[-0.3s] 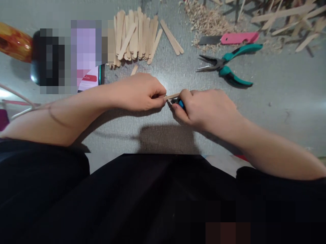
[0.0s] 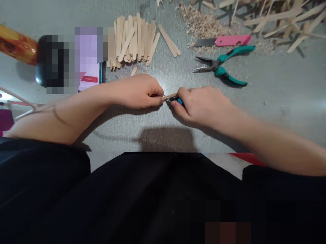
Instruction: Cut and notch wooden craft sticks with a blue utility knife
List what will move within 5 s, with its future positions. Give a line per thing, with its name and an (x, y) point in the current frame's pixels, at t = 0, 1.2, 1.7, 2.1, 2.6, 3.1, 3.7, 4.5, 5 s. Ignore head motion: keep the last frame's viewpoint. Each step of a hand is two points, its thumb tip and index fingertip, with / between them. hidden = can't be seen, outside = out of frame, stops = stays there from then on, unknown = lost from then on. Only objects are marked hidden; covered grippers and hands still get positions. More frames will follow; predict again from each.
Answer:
blue utility knife: (181, 101) (179, 101) (177, 100) (175, 100) (179, 95) stops
wooden craft stick: (166, 98) (166, 98) (166, 96) (168, 93) stops
left hand: (161, 103)/(150, 109) (166, 103)/(152, 108) (159, 102)/(151, 108) (159, 101)/(150, 107) (164, 94)/(150, 99) (165, 96)/(158, 103) (166, 98)/(158, 100) (164, 93)/(152, 101) (170, 94)/(153, 99)
right hand: (172, 104)/(179, 100) (172, 104)/(179, 99) (171, 104)/(178, 95) (169, 103)/(176, 97) (174, 99)/(181, 92) (176, 98)/(181, 90) (172, 99)/(178, 92) (173, 99)/(177, 90) (173, 98)/(175, 91)

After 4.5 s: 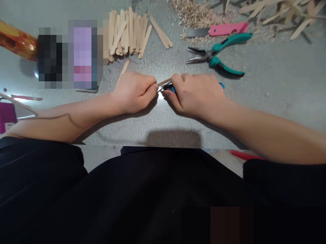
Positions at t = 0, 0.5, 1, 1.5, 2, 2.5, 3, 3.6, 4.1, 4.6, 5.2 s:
blue utility knife: (173, 88) (174, 88) (184, 99) (190, 82) (179, 91) (176, 92) (176, 91) (176, 91) (174, 91) (177, 92) (180, 89)
wooden craft stick: (160, 84) (161, 84) (162, 92) (165, 82) (163, 90) (162, 91) (163, 91) (163, 91) (163, 91) (163, 85) (165, 78)
left hand: (157, 86)/(145, 95) (161, 86)/(146, 93) (165, 82)/(146, 97) (173, 94)/(158, 104) (159, 94)/(154, 99) (158, 93)/(153, 98) (161, 94)/(153, 97) (162, 94)/(153, 98) (161, 95)/(153, 98) (170, 94)/(152, 97) (172, 88)/(154, 92)
right hand: (165, 91)/(171, 85) (165, 91)/(169, 85) (175, 101)/(167, 98) (165, 86)/(176, 89) (172, 94)/(178, 90) (169, 95)/(177, 90) (167, 95)/(174, 92) (167, 94)/(174, 92) (167, 96)/(176, 92) (167, 94)/(175, 89) (165, 90)/(178, 85)

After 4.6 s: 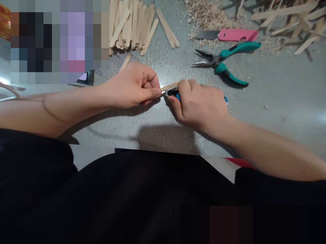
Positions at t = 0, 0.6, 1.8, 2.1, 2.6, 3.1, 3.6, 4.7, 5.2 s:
wooden craft stick: (166, 88) (169, 81) (167, 87) (166, 92) (165, 92) (165, 92) (164, 92) (164, 93) (164, 90)
left hand: (173, 99)/(153, 99) (176, 93)/(156, 95) (165, 94)/(158, 97) (161, 98)/(166, 82) (163, 96)/(156, 97) (163, 94)/(155, 97) (163, 96)/(156, 97) (159, 97)/(156, 99) (163, 94)/(156, 99)

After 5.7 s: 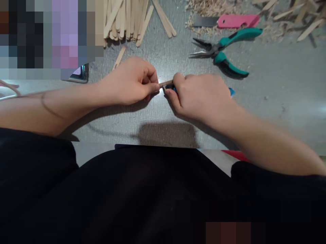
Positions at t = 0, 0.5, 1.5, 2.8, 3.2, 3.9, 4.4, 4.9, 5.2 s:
blue utility knife: (175, 89) (174, 91) (170, 89) (177, 89) (176, 90) (175, 91) (171, 92) (168, 92) (166, 87)
left hand: (160, 88)/(152, 95) (157, 86)/(148, 97) (156, 91)/(151, 98) (156, 90)/(151, 97) (156, 89)/(151, 97) (157, 91)/(151, 99) (156, 94)/(147, 99) (154, 96)/(144, 97) (154, 96)/(144, 98)
right hand: (167, 91)/(175, 88) (166, 92)/(175, 87) (164, 92)/(173, 90) (167, 93)/(172, 91) (165, 93)/(171, 91) (166, 93)/(174, 91) (164, 96)/(174, 93) (164, 95)/(172, 94) (163, 92)/(170, 93)

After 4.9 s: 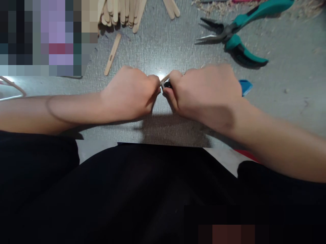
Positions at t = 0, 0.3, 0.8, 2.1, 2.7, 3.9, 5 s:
blue utility knife: (170, 85) (168, 81) (171, 81) (180, 80) (190, 79) (195, 95) (192, 89)
wooden craft stick: (163, 81) (163, 79) (164, 80) (165, 81) (163, 69) (161, 93) (166, 92)
left hand: (154, 90)/(145, 92) (155, 91)/(144, 92) (159, 84)/(147, 94) (162, 84)/(150, 96) (159, 69)/(139, 85) unknown
right hand: (166, 90)/(175, 88) (165, 86)/(173, 87) (164, 85)/(172, 84) (162, 90)/(173, 92) (174, 83)/(178, 85) (168, 101)/(167, 104) (172, 90)/(184, 89)

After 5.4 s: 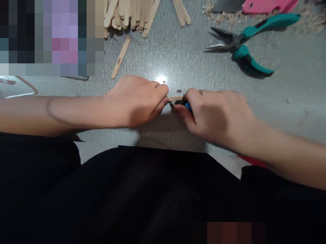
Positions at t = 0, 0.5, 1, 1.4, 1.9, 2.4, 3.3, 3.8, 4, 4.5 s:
blue utility knife: (187, 105) (186, 105) (186, 105) (186, 105) (184, 106) (184, 102) (177, 95) (184, 94) (186, 94) (197, 94)
wooden craft stick: (171, 100) (171, 99) (171, 99) (171, 99) (172, 99) (172, 94) (171, 90) (173, 88) stops
left hand: (165, 98)/(155, 100) (166, 99)/(155, 101) (165, 98)/(154, 100) (166, 99)/(154, 101) (162, 100)/(153, 103) (165, 97)/(154, 102) (164, 99)/(154, 101) (167, 89)/(152, 98) (169, 91)/(151, 97) (167, 85)/(153, 96)
right hand: (177, 107)/(186, 106) (176, 106)/(186, 105) (177, 105)/(188, 103) (176, 105)/(187, 103) (176, 105)/(188, 103) (177, 101)/(181, 82) (170, 99)/(176, 85) (175, 96)/(182, 90) (176, 95)/(184, 92) (181, 94)/(191, 101)

